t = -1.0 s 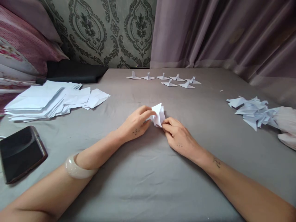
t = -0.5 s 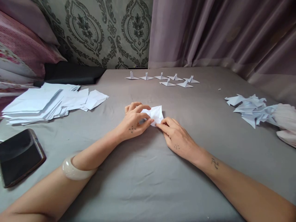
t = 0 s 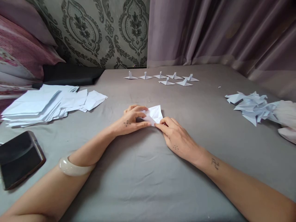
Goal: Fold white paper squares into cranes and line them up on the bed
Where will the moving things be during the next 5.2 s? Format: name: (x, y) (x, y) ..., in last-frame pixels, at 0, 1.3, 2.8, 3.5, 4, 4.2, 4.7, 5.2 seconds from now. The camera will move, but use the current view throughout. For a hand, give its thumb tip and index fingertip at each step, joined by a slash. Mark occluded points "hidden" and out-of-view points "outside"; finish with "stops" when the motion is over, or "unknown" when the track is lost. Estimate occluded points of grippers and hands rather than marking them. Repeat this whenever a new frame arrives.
left hand: (150, 122)/(147, 124) (154, 130)/(157, 128) (150, 125)/(156, 126) (155, 133)/(163, 128) (152, 124)/(154, 125) (152, 124)/(153, 125) (148, 119)/(151, 119) (154, 124)/(150, 127)
right hand: (166, 130)/(153, 128) (173, 135)/(165, 138) (169, 124)/(163, 128) (175, 124)/(169, 126) (164, 122)/(165, 119) (162, 123)/(160, 118) (167, 118)/(159, 119) (164, 125)/(164, 127)

